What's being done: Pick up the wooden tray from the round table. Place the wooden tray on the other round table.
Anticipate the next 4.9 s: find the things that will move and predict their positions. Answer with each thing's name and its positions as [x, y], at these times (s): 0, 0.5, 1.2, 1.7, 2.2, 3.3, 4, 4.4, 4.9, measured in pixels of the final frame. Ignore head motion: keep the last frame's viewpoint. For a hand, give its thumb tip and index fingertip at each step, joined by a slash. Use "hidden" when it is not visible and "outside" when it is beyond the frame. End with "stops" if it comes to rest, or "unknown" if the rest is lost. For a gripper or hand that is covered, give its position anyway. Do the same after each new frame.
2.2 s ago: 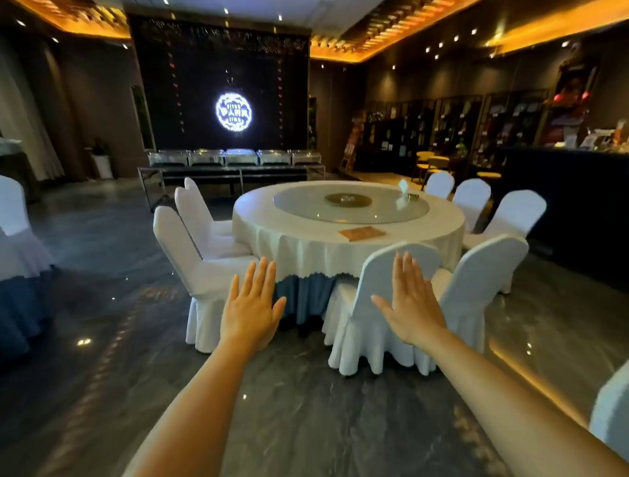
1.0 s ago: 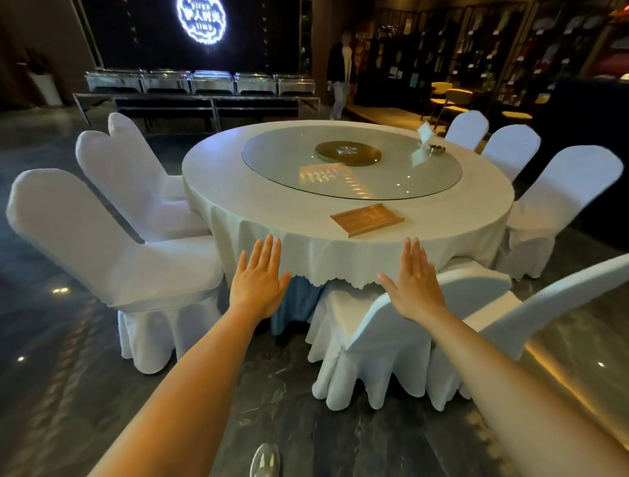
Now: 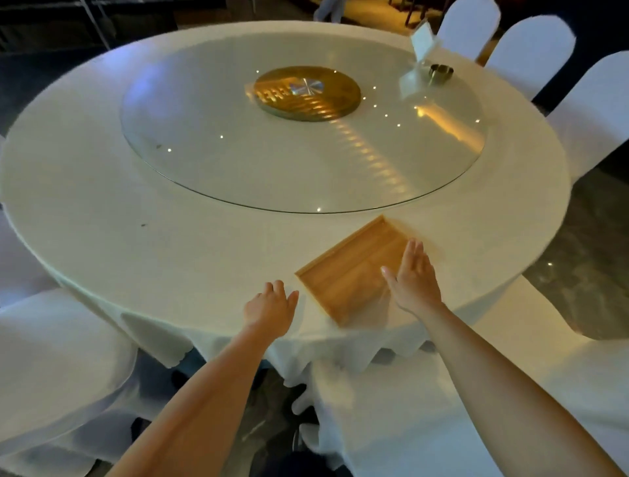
rectangular wooden tray: [358, 269] [355, 271] [310, 267] [170, 264] outside hidden outside outside outside
left hand: [296, 287]/[279, 287] [309, 273]/[295, 289] [256, 271]/[240, 275] [86, 288]/[75, 307] outside unknown
right hand: [384, 266]/[414, 239] [394, 241]/[413, 237] [355, 233]/[376, 235] [218, 225]/[245, 219] outside outside outside outside outside

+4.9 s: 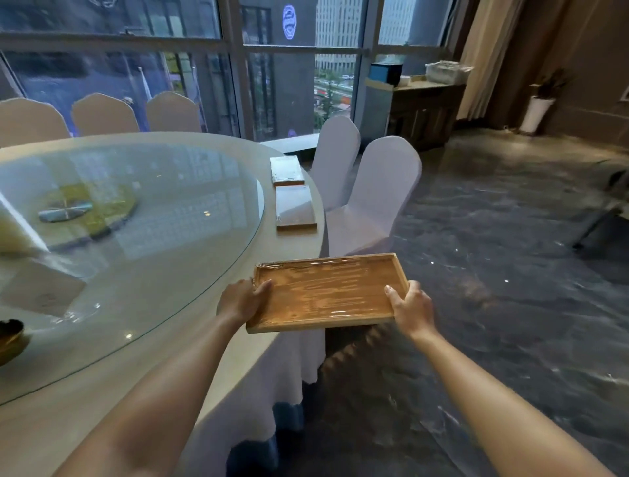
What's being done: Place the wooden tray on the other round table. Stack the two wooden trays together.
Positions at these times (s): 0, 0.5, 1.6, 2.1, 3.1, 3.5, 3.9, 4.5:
rectangular wooden tray: [329, 292] [341, 221] [292, 187] [299, 192] [304, 192] stops
plastic-wrapped wooden tray: [286, 170] [286, 170] [286, 170] [286, 170] [286, 170] [286, 170] [287, 173] [276, 158]
left hand: [269, 278]/[254, 292] [299, 220]/[286, 232] [273, 206]/[270, 220] [287, 216]/[287, 229] [275, 191]/[273, 201] [283, 176]/[275, 186] [280, 179]/[274, 192] [264, 163]/[257, 174]
right hand: [389, 284]/[403, 288] [378, 208]/[386, 212] [296, 176]/[296, 179] [294, 184]/[294, 187] [288, 161]/[288, 164] [291, 154]/[291, 155] [289, 160]/[291, 160] [285, 152]/[286, 152]

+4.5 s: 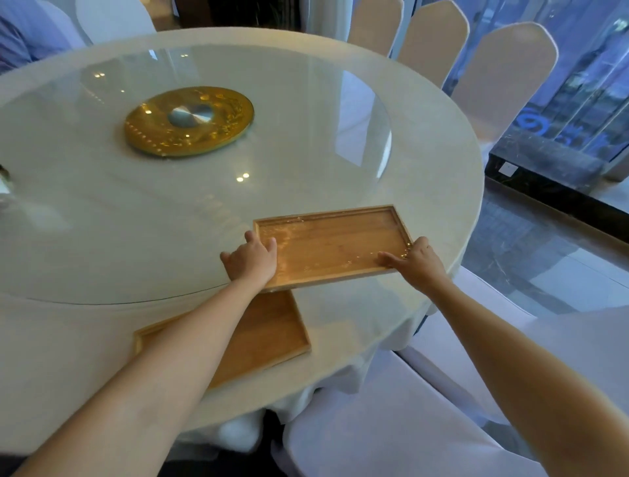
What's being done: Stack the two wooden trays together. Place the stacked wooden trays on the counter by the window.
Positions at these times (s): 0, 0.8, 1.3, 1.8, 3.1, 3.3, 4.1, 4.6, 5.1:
rectangular wooden tray: [241, 339] [241, 339] [241, 339] [227, 380] outside outside hidden hidden hidden
plastic-wrapped wooden tray: [334, 246] [218, 337] [218, 338] [221, 337] [590, 462] outside hidden hidden hidden
left hand: [268, 235]/[248, 237] [144, 343]/[127, 355] [145, 344]/[129, 355] [150, 350]/[147, 370] [497, 341]/[461, 343] outside unknown
right hand: [379, 251]/[410, 252] [270, 329]/[302, 316] [271, 336]/[304, 324] [278, 316]/[292, 326] outside unknown

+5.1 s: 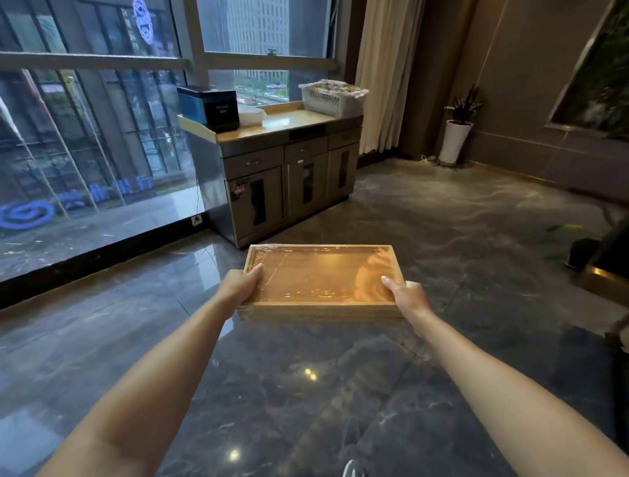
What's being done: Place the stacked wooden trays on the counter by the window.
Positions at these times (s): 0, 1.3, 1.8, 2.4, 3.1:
rectangular wooden tray: [321, 312] [340, 141] [332, 127] [307, 120] [285, 118]
plastic-wrapped wooden tray: [321, 275] [339, 127] [330, 116] [304, 112] [281, 112]
rectangular wooden tray: [321, 319] [341, 141] [334, 127] [308, 120] [286, 118]
left hand: [263, 264]/[262, 284] [318, 123]/[316, 132] [314, 112]/[312, 121] [290, 111]/[287, 119] [268, 112]/[267, 120]
right hand: [381, 274]/[382, 290] [360, 122]/[360, 130] [347, 112]/[346, 119] [317, 107]/[317, 113] [292, 108]/[292, 111]

